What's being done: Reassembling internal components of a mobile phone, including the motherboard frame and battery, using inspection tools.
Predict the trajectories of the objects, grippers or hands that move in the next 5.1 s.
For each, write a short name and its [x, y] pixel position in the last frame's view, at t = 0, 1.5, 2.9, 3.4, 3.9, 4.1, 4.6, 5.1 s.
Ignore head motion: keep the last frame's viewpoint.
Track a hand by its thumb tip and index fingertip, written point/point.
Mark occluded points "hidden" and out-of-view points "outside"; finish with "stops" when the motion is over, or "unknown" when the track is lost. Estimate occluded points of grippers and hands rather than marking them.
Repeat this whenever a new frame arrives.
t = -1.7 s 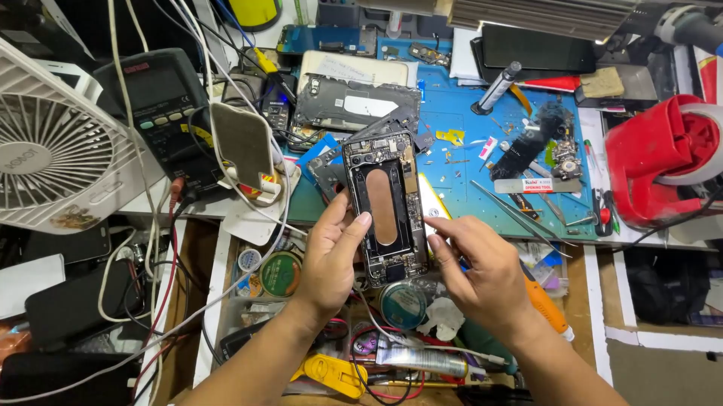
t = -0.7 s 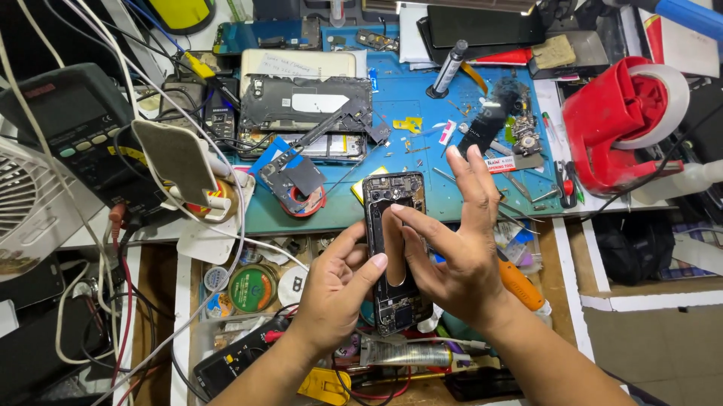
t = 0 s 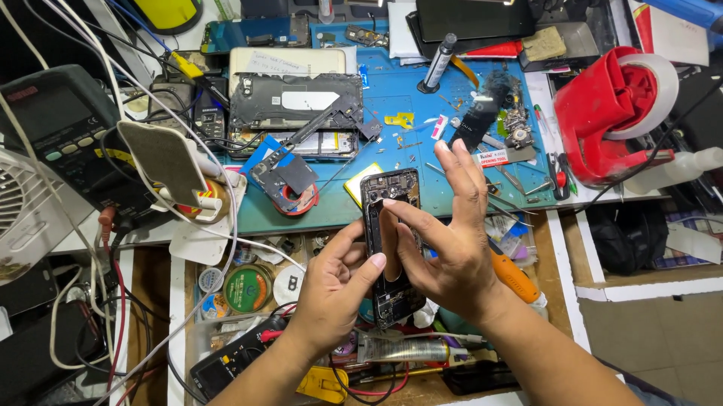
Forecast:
opened phone with exposed motherboard and copper plate: [393, 247] [385, 246] [389, 252] [356, 222] [347, 213] stops
left hand: [383, 259]/[383, 218] [373, 252]/[373, 219] [376, 254]/[376, 223] [333, 221]/[335, 191] [312, 220]/[317, 187] stops
right hand: [398, 220]/[385, 205] [399, 224]/[371, 212] [398, 238]/[380, 214] [402, 216]/[397, 190] [394, 225]/[384, 205] stops

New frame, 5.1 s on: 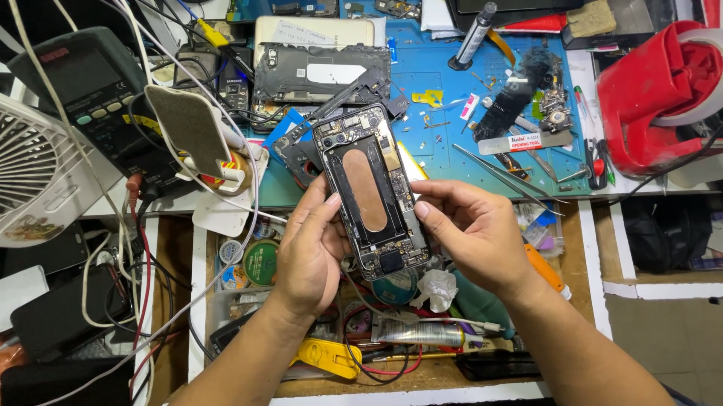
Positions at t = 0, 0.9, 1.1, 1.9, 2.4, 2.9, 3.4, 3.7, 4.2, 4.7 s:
opened phone with exposed motherboard and copper plate: [369, 192] [403, 230] [405, 230] [396, 238] [391, 239] [392, 238] [392, 242] [388, 245] [387, 240] [380, 229]
left hand: [333, 196]/[343, 162] [391, 241]/[390, 199] [392, 242]/[394, 193] [376, 221]/[388, 205] [367, 214]/[379, 208] [371, 214]/[381, 220] [368, 213]/[384, 212] [360, 212]/[378, 222] [366, 210]/[379, 212] [341, 198]/[364, 186]
right hand: [420, 206]/[410, 185] [425, 214]/[398, 199] [429, 219]/[394, 198] [415, 226]/[386, 210] [413, 228]/[380, 212] [406, 225]/[378, 214] [414, 235]/[380, 214] [393, 231]/[375, 215] [395, 229]/[374, 211] [428, 229]/[421, 211]

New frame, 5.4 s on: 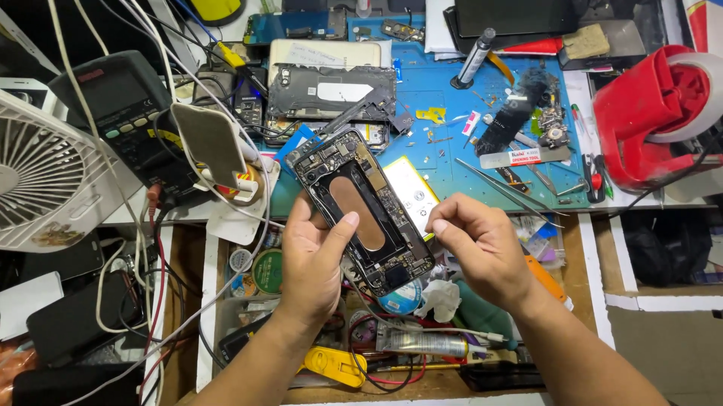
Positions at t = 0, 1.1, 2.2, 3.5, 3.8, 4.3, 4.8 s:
opened phone with exposed motherboard and copper plate: [364, 212] [365, 199] stops
right hand: [437, 221]/[426, 230] [424, 215]/[410, 219] [425, 215]/[410, 218] [421, 218]/[405, 220] [422, 218]/[407, 220] [419, 222]/[403, 224] [416, 225]/[399, 224]

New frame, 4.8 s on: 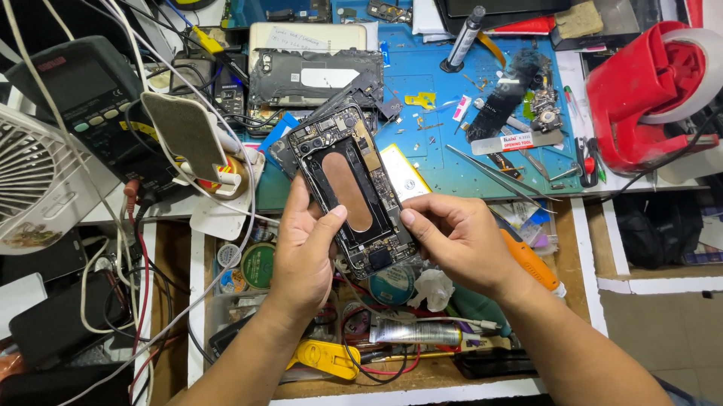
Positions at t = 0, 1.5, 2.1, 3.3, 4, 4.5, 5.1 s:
opened phone with exposed motherboard and copper plate: [352, 189] [353, 194] [364, 199] [390, 219] stops
left hand: [341, 204]/[317, 155] [338, 207]/[319, 162] [353, 213]/[339, 166] [377, 230]/[372, 177] stops
right hand: [408, 215]/[390, 215] [417, 205]/[398, 195] [419, 212]/[402, 208] [431, 194]/[416, 194] stops

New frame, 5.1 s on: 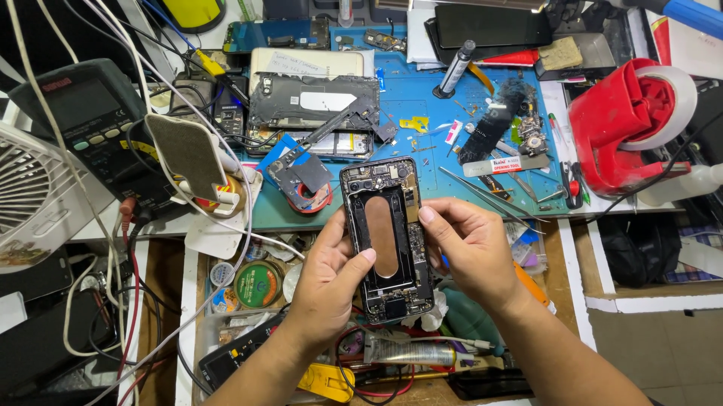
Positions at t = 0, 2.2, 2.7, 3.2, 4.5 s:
opened phone with exposed motherboard and copper plate: [386, 240] [365, 214] [355, 214] [368, 228] [366, 233]
left hand: [374, 249]/[370, 194] [348, 225]/[333, 175] [340, 225]/[335, 178] [355, 240]/[345, 181] [344, 256]/[289, 178]

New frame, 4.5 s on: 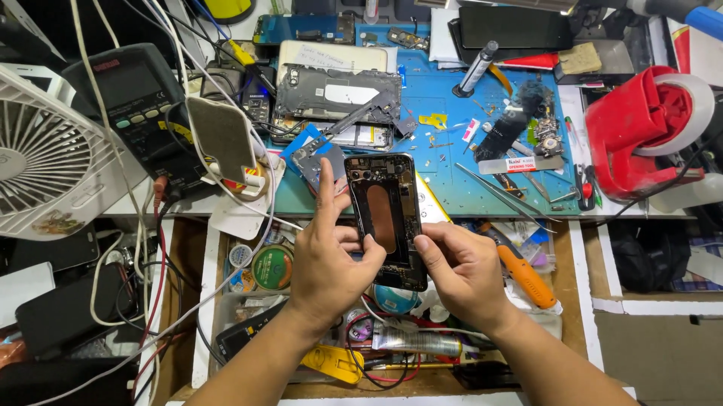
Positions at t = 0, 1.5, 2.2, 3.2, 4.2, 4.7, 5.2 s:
opened phone with exposed motherboard and copper plate: [386, 221] [405, 197] [427, 220] [437, 230] [442, 234] stops
left hand: [364, 241]/[317, 164] [402, 247]/[383, 195] [420, 265]/[410, 209] [422, 268]/[414, 214] [428, 273]/[423, 216] stops
right hand: [422, 235]/[407, 235] [513, 206]/[451, 231] [535, 199]/[470, 222] [522, 233]/[475, 225] [461, 249]/[462, 237] [460, 253]/[461, 241] [442, 256]/[454, 239]

